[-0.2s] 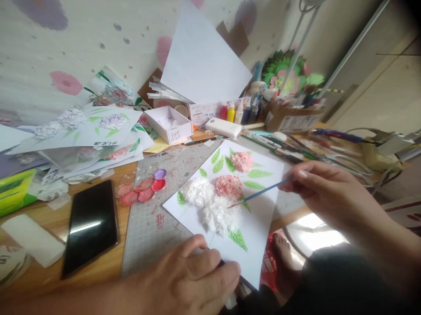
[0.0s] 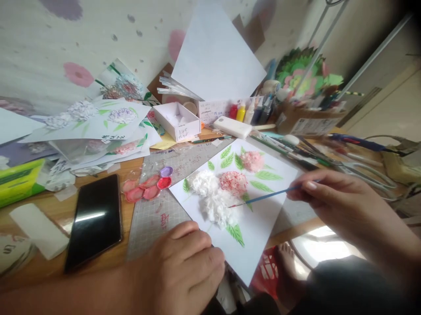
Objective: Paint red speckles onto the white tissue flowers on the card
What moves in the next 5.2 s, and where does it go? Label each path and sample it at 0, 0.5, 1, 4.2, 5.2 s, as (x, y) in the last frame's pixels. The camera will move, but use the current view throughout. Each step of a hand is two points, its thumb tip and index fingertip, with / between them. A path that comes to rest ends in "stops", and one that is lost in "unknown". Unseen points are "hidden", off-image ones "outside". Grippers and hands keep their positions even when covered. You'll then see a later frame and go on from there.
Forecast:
thin blue paintbrush: (268, 195) (250, 200) (250, 189) (223, 161) (248, 180)
left hand: (214, 274)/(230, 272) (203, 251)/(214, 269) (209, 257)/(212, 267) (217, 294)/(221, 285) (204, 236)/(208, 240)
right hand: (301, 183)/(302, 184) (273, 190)/(277, 191) (270, 181)/(274, 181) (241, 141)/(248, 146) (262, 158)/(265, 164)

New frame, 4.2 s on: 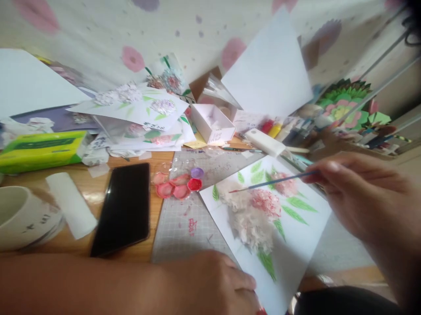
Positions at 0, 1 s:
thin blue paintbrush: (276, 181) (289, 206)
left hand: outside (239, 258)/(240, 263)
right hand: (312, 167)/(311, 173) (314, 187)/(313, 194)

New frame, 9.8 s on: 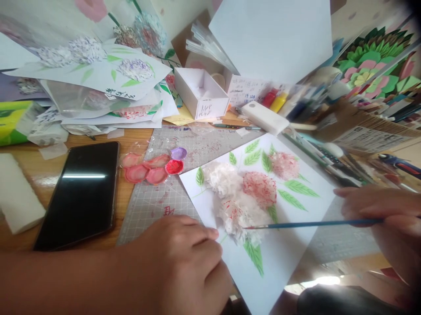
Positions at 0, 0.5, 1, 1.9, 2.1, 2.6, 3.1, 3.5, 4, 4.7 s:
thin blue paintbrush: hidden hidden (305, 222) (310, 207) (300, 215) (293, 216) (313, 200) (232, 159) (161, 157) (189, 139)
left hand: (218, 264)/(222, 269) (223, 274)/(225, 274) (223, 272)/(224, 271) (222, 279)/(223, 274) (223, 278)/(225, 270) (224, 287)/(226, 270) (218, 274)/(224, 270) (210, 265)/(204, 275) (219, 293)/(212, 285) (221, 273)/(207, 277)

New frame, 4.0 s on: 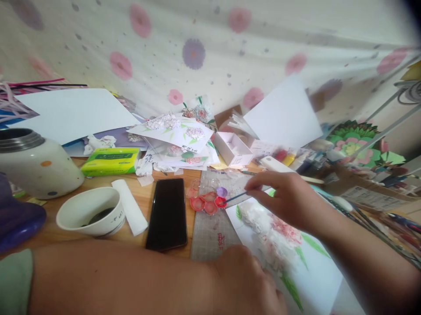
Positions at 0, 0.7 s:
thin blue paintbrush: (238, 195) (251, 186)
left hand: outside/(259, 313) (265, 304)/(255, 302)
right hand: (250, 191)/(246, 196) (268, 174)/(270, 180)

